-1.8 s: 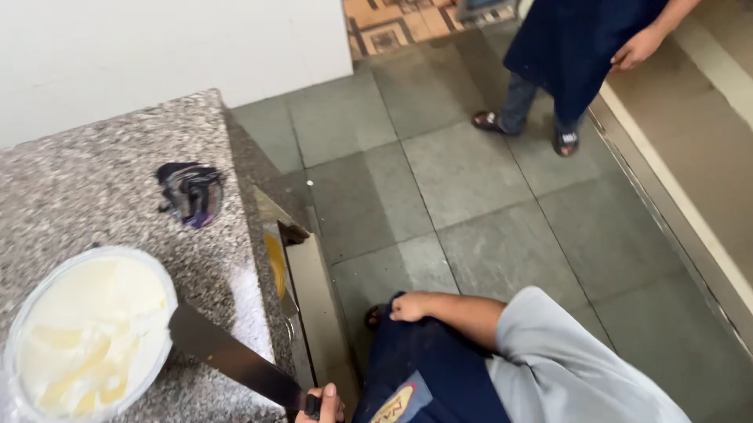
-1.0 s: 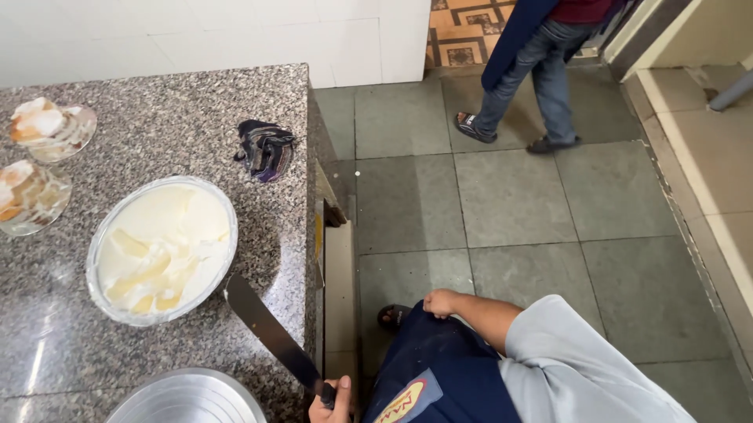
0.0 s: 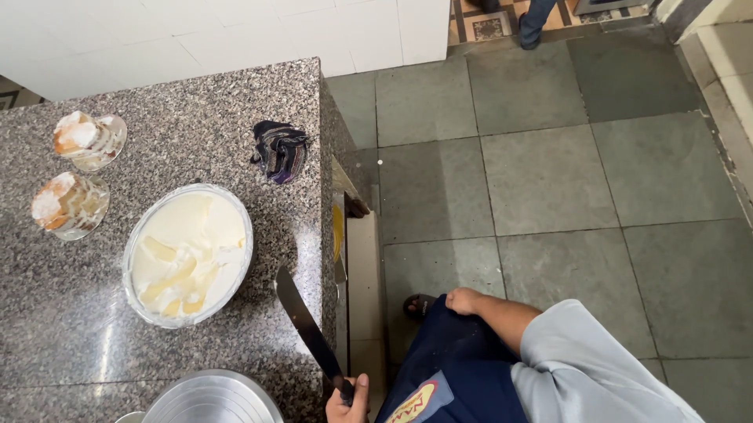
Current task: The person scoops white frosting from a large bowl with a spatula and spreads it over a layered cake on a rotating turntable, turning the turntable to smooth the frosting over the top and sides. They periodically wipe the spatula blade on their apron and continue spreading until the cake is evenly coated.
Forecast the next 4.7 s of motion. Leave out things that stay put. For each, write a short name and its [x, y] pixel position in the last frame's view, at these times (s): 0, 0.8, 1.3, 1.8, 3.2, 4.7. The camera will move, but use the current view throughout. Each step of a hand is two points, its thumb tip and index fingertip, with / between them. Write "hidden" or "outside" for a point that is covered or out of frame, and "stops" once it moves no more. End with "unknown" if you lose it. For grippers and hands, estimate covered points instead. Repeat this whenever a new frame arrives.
metal icing spatula with black handle: [313, 336] [317, 339] [342, 343] [364, 327] [384, 382] [420, 391]
dark striped cloth: [280, 150] [280, 150] [280, 150] [323, 155] [359, 248] [411, 180]
left hand: [363, 377]/[362, 389] [355, 381]/[354, 396] [364, 396]/outside [392, 395]/[394, 416] outside [459, 421]/outside
right hand: [447, 305]/[447, 309] [426, 310]/[426, 311] [397, 226]/[392, 229] [315, 176]/[322, 152] [349, 238]/[339, 246] [526, 328]/[529, 336]

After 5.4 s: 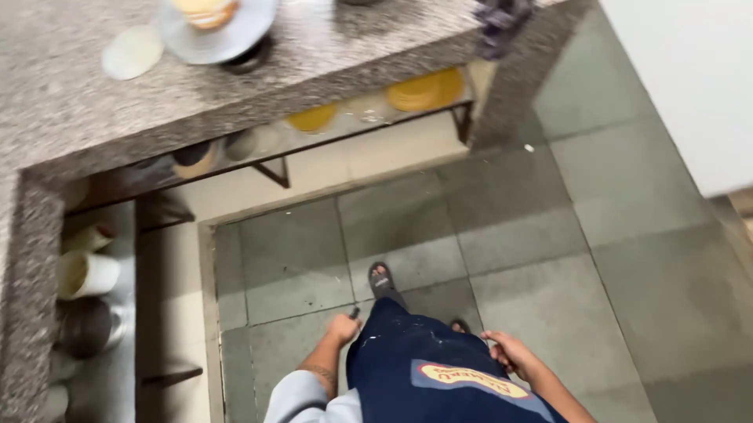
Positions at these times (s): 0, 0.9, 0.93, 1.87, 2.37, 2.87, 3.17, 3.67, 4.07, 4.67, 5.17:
metal icing spatula with black handle: [355, 310] [479, 267] [486, 260] [449, 153] [482, 171] [486, 127] [487, 151] [465, 170] [417, 173] [426, 157] [360, 162]
round metal cake turntable: [218, 24] [218, 24] [218, 24] [218, 24] [218, 24] [218, 24] [218, 24] [218, 24] [218, 24] [372, 188] [373, 192]
larger layered sponge cake: [206, 9] [206, 9] [206, 9] [206, 9] [206, 9] [206, 9] [206, 9] [206, 9] [206, 9] [358, 176] [341, 175]
left hand: [363, 320]/[355, 326] [446, 339]/[436, 332] [449, 334]/[438, 325] [427, 182]/[396, 160] [428, 182]/[399, 163] [427, 172]/[397, 153] [422, 167]/[396, 149] [414, 195]/[393, 171] [399, 257]/[390, 236] [348, 271]/[358, 264] [320, 247]/[328, 245]
right hand: [490, 332]/[482, 336] [456, 331]/[448, 291] [456, 323]/[451, 284] [461, 161]/[453, 144] [518, 196]/[496, 179] [501, 126]/[502, 116] [505, 153]/[508, 149] [483, 179]/[475, 180] [442, 178]/[434, 182] [448, 189]/[442, 176] [396, 186]/[386, 175]

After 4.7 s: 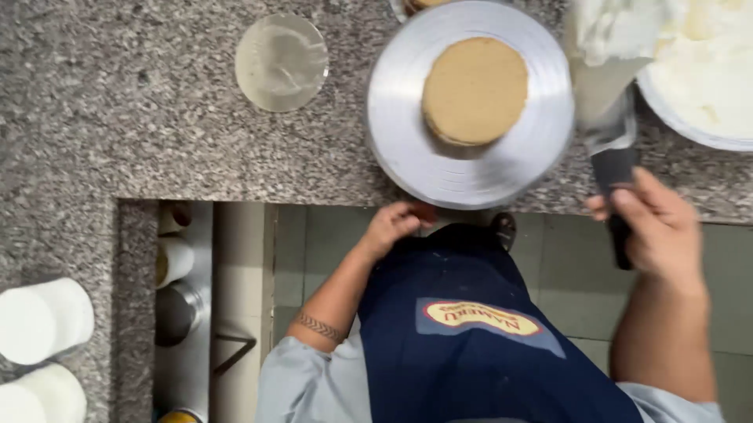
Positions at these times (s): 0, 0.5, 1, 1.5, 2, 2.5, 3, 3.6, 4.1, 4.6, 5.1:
metal icing spatula with black handle: [609, 129] [522, 107] outside [678, 112] [621, 82] [503, 130] [524, 138] [506, 153] [511, 127] [522, 129] [527, 126]
round metal cake turntable: [471, 103] [431, 105] [420, 95] [417, 99] [406, 109] [397, 118] [413, 117] [421, 116] stops
larger layered sponge cake: [474, 92] [426, 88] [419, 83] [417, 86] [399, 98] [388, 112] [409, 107] [414, 108] [418, 105] [416, 110] [422, 108]
left hand: [418, 222]/[428, 210] [389, 178]/[397, 174] [343, 165]/[352, 163] [340, 165]/[342, 151] [390, 192]/[403, 187] [426, 215]/[440, 213] [423, 211]/[438, 206] [421, 200]/[430, 198] [381, 175]/[391, 168] [357, 173]/[371, 166] [373, 174]/[379, 161]
right hand: [620, 196]/[618, 170] [571, 182]/[560, 156] outside [698, 138]/[697, 116] [605, 154]/[595, 124] [559, 193]/[535, 160] [588, 175]/[588, 154] [567, 165]/[582, 149] [566, 180]/[550, 145] [580, 189]/[554, 156] [576, 188]/[551, 155]

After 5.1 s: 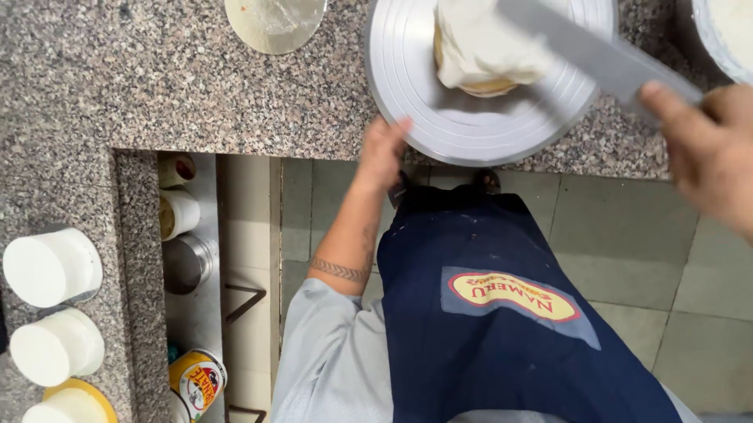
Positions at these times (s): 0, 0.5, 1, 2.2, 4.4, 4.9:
metal icing spatula with black handle: [612, 66] [660, 44] [601, 72] [589, 89] hidden outside
round metal cake turntable: [491, 53] [491, 49] [486, 51] [497, 58] [500, 3] [497, 11]
larger layered sponge cake: [497, 38] [497, 34] [482, 39] [495, 45] outside outside
left hand: [408, 120]/[413, 105] [402, 100]/[394, 73] [394, 115]/[417, 108] [364, 96]/[378, 96] [431, 108]/[434, 100] [410, 90]/[411, 70]
right hand: [659, 146]/[639, 105] [655, 119]/[650, 87] [651, 148]/[630, 106] [635, 157]/[626, 121] unknown

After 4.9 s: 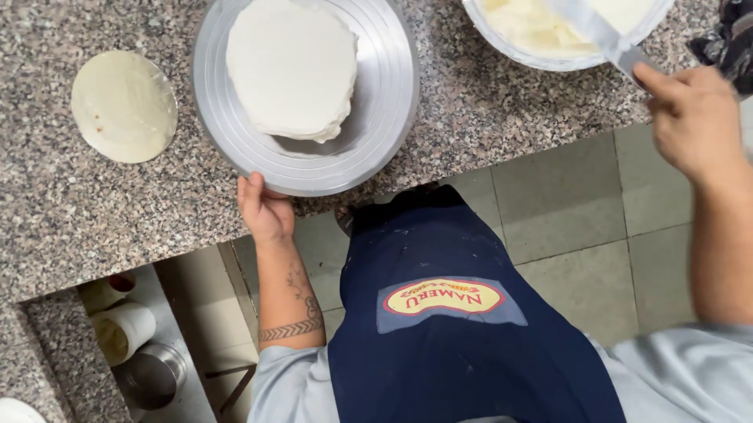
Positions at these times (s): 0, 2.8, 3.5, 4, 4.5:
metal icing spatula with black handle: [614, 45] [398, 60] [407, 62] [412, 63] hidden
round metal cake turntable: [306, 82] [390, 89] [380, 88] [376, 92] [327, 72]
larger layered sponge cake: [292, 69] [392, 70] [386, 74] [374, 76] [323, 63]
left hand: [254, 176]/[254, 155] [384, 160]/[387, 142] [369, 152]/[372, 134] [336, 144]/[342, 132] [288, 158]/[287, 151]
right hand: [666, 99]/[657, 76] [431, 53]/[434, 43] unknown

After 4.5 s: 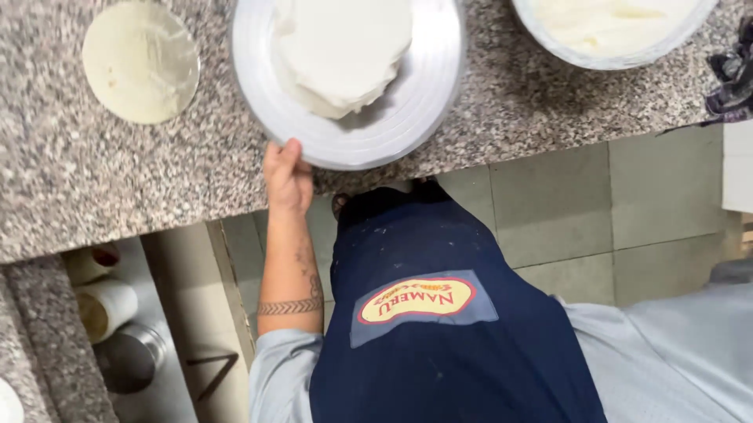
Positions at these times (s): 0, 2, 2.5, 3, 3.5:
metal icing spatula with black handle: hidden hidden hidden [442, 65] [382, 80]
round metal cake turntable: [347, 59] [418, 23] [425, 48] [426, 47] [410, 67]
larger layered sponge cake: [344, 49] [418, 10] [427, 25] [435, 21] [410, 45]
left hand: [297, 141]/[296, 134] [322, 72]/[326, 47] [326, 90]/[332, 92] [390, 136]/[393, 119] [397, 141]/[400, 118]

